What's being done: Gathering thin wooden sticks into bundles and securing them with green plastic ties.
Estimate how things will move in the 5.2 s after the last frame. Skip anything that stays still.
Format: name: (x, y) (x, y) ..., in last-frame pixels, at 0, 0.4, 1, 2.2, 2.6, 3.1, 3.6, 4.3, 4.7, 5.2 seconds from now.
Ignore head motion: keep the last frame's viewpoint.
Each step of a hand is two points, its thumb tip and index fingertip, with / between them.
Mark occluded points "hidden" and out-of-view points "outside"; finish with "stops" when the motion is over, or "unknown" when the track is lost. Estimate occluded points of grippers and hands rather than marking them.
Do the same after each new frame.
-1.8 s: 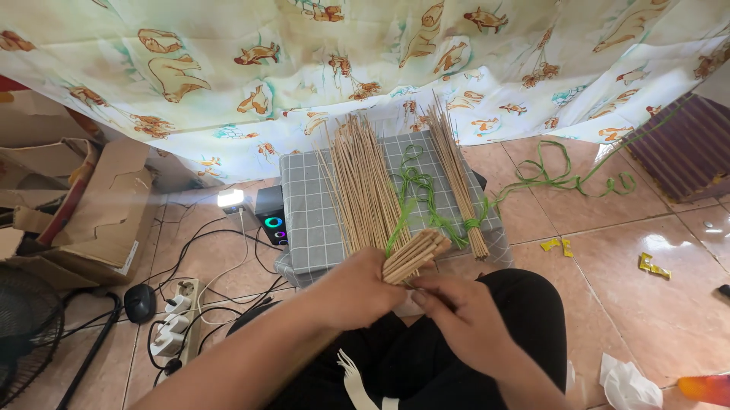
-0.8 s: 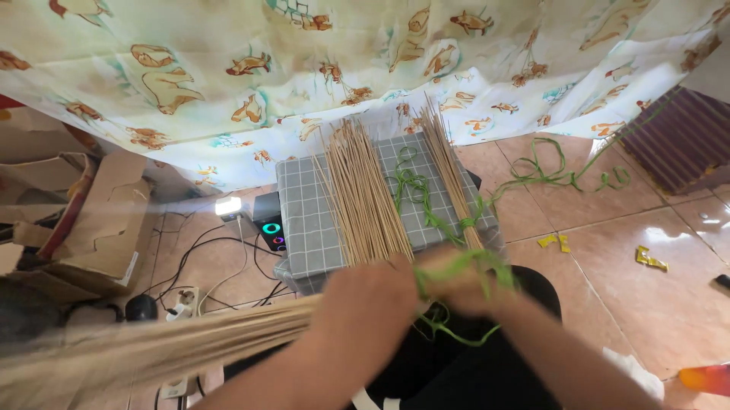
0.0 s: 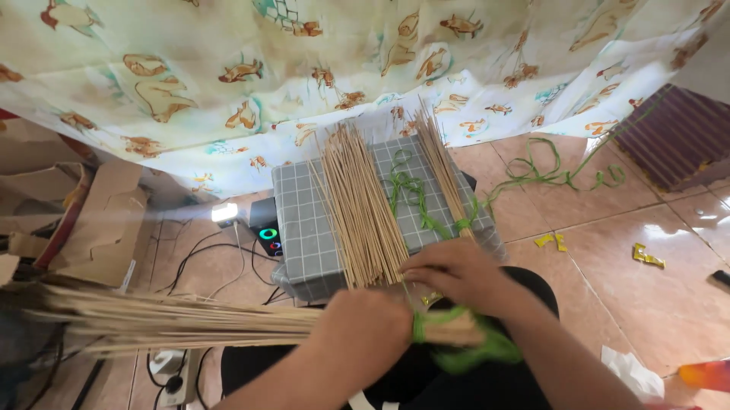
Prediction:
bundle of thin wooden sticks: (234, 325) (223, 325) (233, 348) (358, 283) (364, 273) (372, 283) (375, 283) (365, 301) (365, 282) (368, 282)
green plastic tie: (439, 328) (416, 320) (395, 293) (374, 223) (378, 215) (371, 224) (377, 225) (376, 233) (395, 230) (399, 231)
left hand: (392, 311)/(381, 313) (376, 312)/(371, 315) (381, 309)/(360, 303) (389, 232)/(387, 215) (373, 190)/(396, 198) (365, 216)/(375, 214) (344, 218)/(364, 234) (380, 235)/(385, 218) (379, 212)/(379, 215) (375, 215)/(382, 227)
right hand: (421, 283)/(406, 275) (422, 284)/(400, 272) (398, 311)/(385, 314) (403, 235)/(396, 233) (390, 220)/(389, 218) (380, 226)/(385, 236) (413, 205)/(391, 218) (381, 235)/(371, 223) (379, 222)/(373, 226) (379, 226)/(377, 225)

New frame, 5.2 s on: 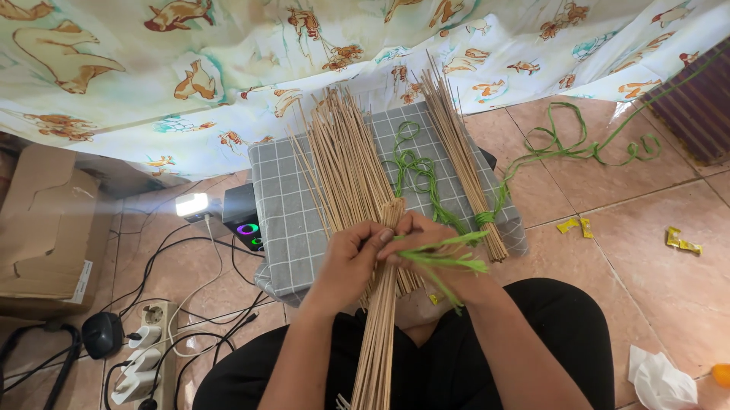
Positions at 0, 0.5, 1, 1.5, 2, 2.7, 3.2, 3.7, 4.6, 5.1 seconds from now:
bundle of thin wooden sticks: (380, 325) (381, 334) (380, 324) (378, 322) (380, 323) (365, 320) (447, 312) (553, 168) (460, 156) (462, 157)
green plastic tie: (416, 254) (406, 237) (395, 238) (390, 242) (392, 238) (371, 247) (535, 172) (616, 253) (480, 203) (485, 209)
left hand: (385, 233)/(394, 248) (400, 246)/(400, 242) (391, 245)/(396, 242) (380, 236)/(388, 246) (384, 238)/(389, 247) (349, 237)/(354, 252) (272, 253)/(288, 236) (307, 241)/(303, 233) (336, 237)/(324, 232) (345, 231)/(322, 225)
right hand: (391, 248)/(387, 245) (407, 223)/(405, 234) (406, 239)/(416, 192) (397, 254)/(428, 210) (395, 246)/(408, 268) (417, 244)/(429, 252) (524, 201)/(515, 190) (590, 263)/(607, 238) (476, 192)/(486, 184) (478, 173)/(501, 157)

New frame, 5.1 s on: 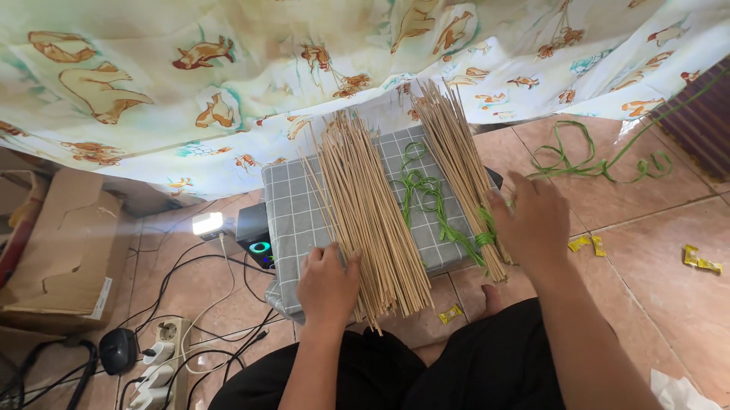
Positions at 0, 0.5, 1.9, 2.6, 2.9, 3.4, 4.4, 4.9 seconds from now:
bundle of thin wooden sticks: hidden hidden hidden (350, 210) (351, 207) (347, 210) (348, 219) (346, 226)
left hand: (357, 252)/(336, 246) (388, 264)/(379, 252) (361, 259)/(330, 244) (371, 262)/(349, 249) (371, 263)/(344, 241) (377, 268)/(343, 229) (374, 252)/(356, 240) (367, 243)/(362, 246)
right hand: (487, 196)/(509, 181) (400, 273)/(419, 240) (390, 283)/(405, 245) (394, 289)/(399, 251) (391, 293)/(401, 252) (390, 295)/(401, 252) (399, 293)/(403, 250) (401, 293)/(404, 250)

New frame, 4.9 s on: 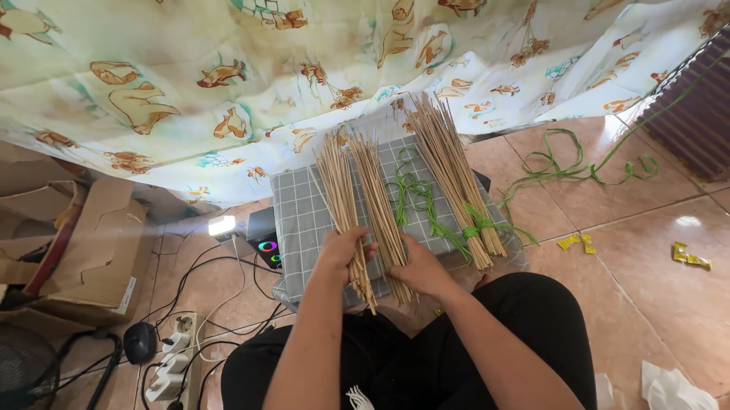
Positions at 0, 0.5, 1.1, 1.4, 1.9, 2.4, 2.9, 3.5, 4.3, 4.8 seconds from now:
bundle of thin wooden sticks: (343, 214) (350, 229) (393, 131) (355, 142) (315, 153) (340, 148) (342, 130) (266, 161) (271, 150) (280, 146)
green plastic tie: (438, 225) (438, 225) (438, 225) (438, 225) (438, 225) (417, 186) (404, 197) (378, 203) (331, 228) (352, 217)
left hand: (362, 229)/(358, 232) (375, 277)/(372, 262) (386, 216)/(372, 234) (368, 215)/(364, 224) (347, 219)/(352, 210) (353, 215)/(359, 211) (363, 193)/(363, 200) (304, 225)/(305, 226) (303, 223)/(304, 224) (322, 215)/(326, 222)
right hand: (391, 270)/(396, 235) (404, 232)/(428, 201) (333, 193)/(335, 160) (331, 206)/(330, 188) (417, 179)/(417, 169) (421, 160)/(422, 158) (431, 167)/(424, 162) (663, 152)/(652, 143) (634, 187)/(670, 161) (392, 225)/(383, 224)

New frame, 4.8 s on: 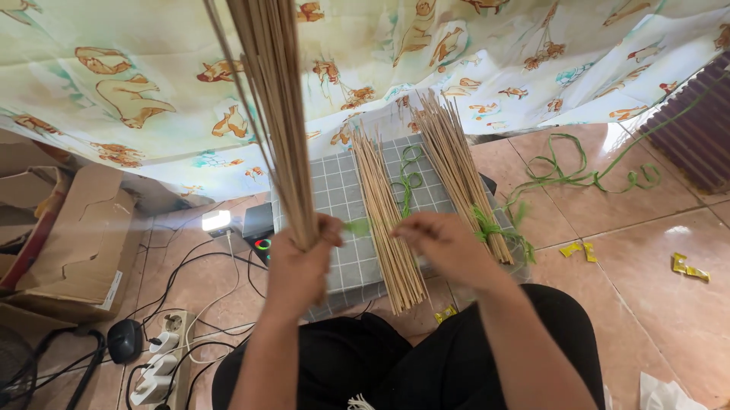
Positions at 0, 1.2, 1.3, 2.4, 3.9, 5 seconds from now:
bundle of thin wooden sticks: (287, 148) (275, 167) (270, 168) (218, 193) (296, 330) (319, 337)
green plastic tie: (363, 227) (325, 237) (322, 237) hidden (360, 237) (375, 261)
left hand: (331, 225)/(334, 232) (347, 229)/(358, 245) (343, 228)/(354, 242) (335, 234)/(346, 249) (387, 300)/(374, 289) (384, 288)/(375, 285)
right hand: (404, 236)/(394, 234) (382, 271)/(373, 238) (379, 264)/(368, 250) (361, 308)/(360, 303) (398, 263)/(396, 192) (387, 276)/(407, 185)

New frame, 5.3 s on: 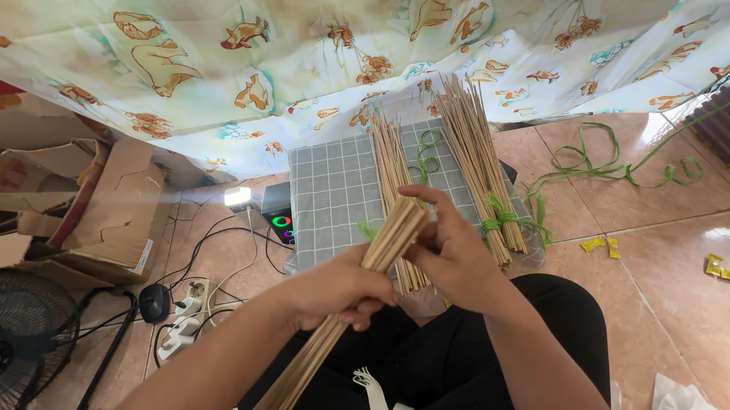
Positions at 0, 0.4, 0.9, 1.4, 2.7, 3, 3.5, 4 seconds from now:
bundle of thin wooden sticks: (336, 319) (317, 306) (193, 269) (188, 290) (220, 325) (210, 311) (217, 315) (220, 309)
green plastic tie: (367, 231) (332, 209) (397, 274) (388, 264) (412, 275) (402, 302) (422, 318) (412, 317)
left hand: (396, 298)/(390, 282) (372, 258)/(375, 252) (352, 276)/(346, 282) (339, 265)/(342, 274) (378, 301)/(353, 300) (368, 302)/(360, 307) (382, 320)/(373, 322) (372, 305)/(365, 308)
right hand: (398, 248)/(403, 190) (401, 257)/(421, 172) (422, 260)/(404, 252) (402, 288)/(400, 289) (412, 287)/(400, 283) (435, 310)/(426, 314) (451, 299)/(438, 292) (425, 291)/(424, 291)

